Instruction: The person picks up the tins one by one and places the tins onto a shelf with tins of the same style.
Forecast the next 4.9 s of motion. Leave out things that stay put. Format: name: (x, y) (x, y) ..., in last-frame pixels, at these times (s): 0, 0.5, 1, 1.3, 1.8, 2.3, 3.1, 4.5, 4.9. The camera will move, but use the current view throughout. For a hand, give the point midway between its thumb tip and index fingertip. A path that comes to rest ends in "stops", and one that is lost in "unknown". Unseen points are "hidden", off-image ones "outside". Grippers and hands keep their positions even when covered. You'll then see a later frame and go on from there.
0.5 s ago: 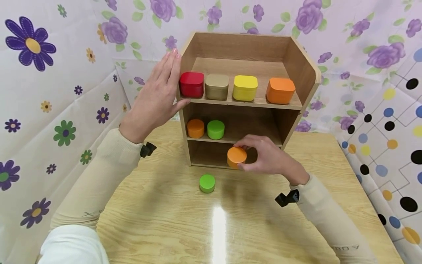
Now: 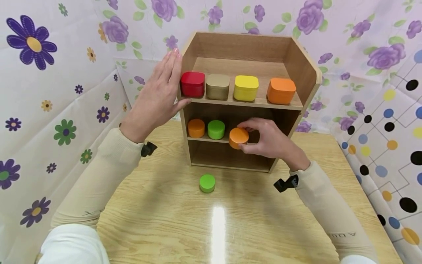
round green tin: (207, 183) (207, 183) (207, 183) (207, 183) (207, 183) (207, 183) (207, 183) (213, 186) (224, 188)
right hand: (236, 138) (236, 131) (235, 131) (236, 131) (239, 130) (232, 145) (211, 180) (209, 185) (221, 187)

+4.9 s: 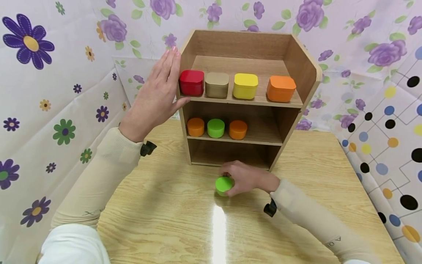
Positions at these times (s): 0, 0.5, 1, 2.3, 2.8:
round green tin: (224, 186) (240, 177) (256, 158) (262, 132) (262, 131)
right hand: (221, 185) (237, 176) (252, 156) (259, 134) (259, 133)

